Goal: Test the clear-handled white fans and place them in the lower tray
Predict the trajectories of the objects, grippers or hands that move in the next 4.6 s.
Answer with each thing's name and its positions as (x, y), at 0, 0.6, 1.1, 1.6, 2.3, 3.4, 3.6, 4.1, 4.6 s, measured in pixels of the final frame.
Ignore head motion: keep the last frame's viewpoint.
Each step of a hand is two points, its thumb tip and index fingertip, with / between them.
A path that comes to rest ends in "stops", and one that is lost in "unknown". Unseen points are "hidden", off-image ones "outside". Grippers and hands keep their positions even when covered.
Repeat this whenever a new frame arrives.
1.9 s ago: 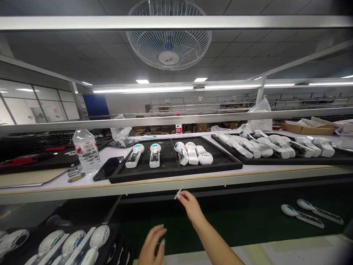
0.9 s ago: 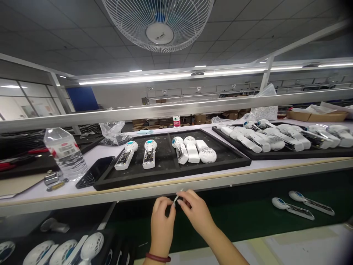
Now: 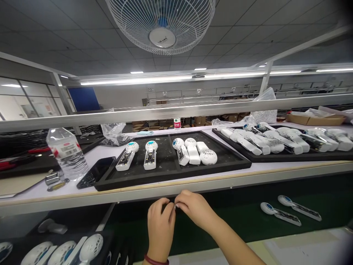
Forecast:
small white strip: (175, 205) (185, 208) (191, 216) (192, 218) (184, 223) (181, 222) (182, 228) (183, 228) (200, 219)
left hand: (171, 208)/(174, 205) (162, 202)/(164, 202) (162, 198)/(162, 199) (163, 197)/(162, 199) (179, 218)/(179, 214) (177, 221)/(180, 220) (177, 225)/(179, 218) (173, 229)/(180, 231) (177, 203)/(179, 200)
right hand: (179, 203)/(176, 207) (186, 205)/(184, 210) (189, 209)/(188, 214) (191, 211)/(190, 216) (186, 217)/(181, 216) (185, 224)/(185, 229) (186, 226)/(185, 231) (184, 226)/(184, 233) (200, 215)/(199, 220)

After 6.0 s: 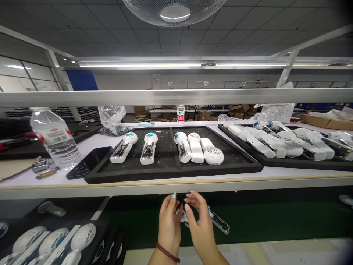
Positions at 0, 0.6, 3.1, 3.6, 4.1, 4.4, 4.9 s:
clear-handled white fan: (184, 218) (184, 218) hidden hidden outside outside hidden
clear-handled white fan: (217, 221) (217, 221) (165, 215) (150, 245) outside outside hidden
right hand: (189, 205)/(190, 194) (191, 197)/(190, 196) (170, 220)/(176, 214) unknown

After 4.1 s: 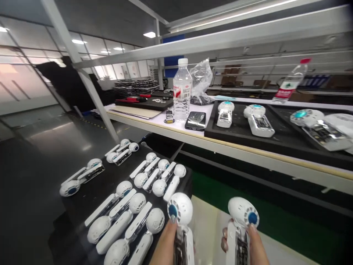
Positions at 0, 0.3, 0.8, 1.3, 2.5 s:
clear-handled white fan: (182, 230) (182, 245) outside outside (93, 177)
clear-handled white fan: (241, 233) (225, 262) outside outside (80, 186)
left hand: (173, 223)/(178, 223) (173, 226)/(180, 221) outside (127, 244)/outside (85, 185)/(94, 179)
right hand: (248, 222)/(230, 228) (240, 245)/(215, 246) outside outside (85, 173)/(99, 169)

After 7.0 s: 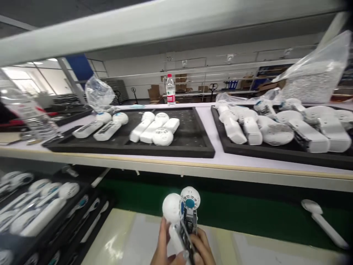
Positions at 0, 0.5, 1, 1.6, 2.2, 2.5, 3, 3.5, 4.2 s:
clear-handled white fan: (190, 217) hidden hidden hidden hidden outside outside outside outside

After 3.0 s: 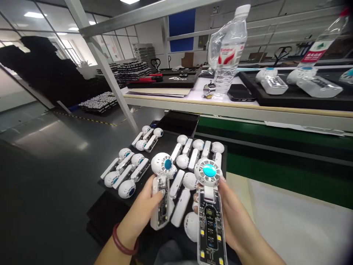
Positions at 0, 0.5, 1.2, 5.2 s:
clear-handled white fan: (161, 191) (144, 174) (126, 177) (126, 177)
clear-handled white fan: (210, 213) (175, 204) (164, 176) (139, 139)
left hand: (164, 188)/(163, 172) (146, 182)/(149, 168) (158, 193)/(161, 172) (153, 159)/(170, 161)
right hand: (219, 176)/(204, 172) (181, 182)/(190, 172) (168, 168)/(185, 162) (144, 230)/(167, 195)

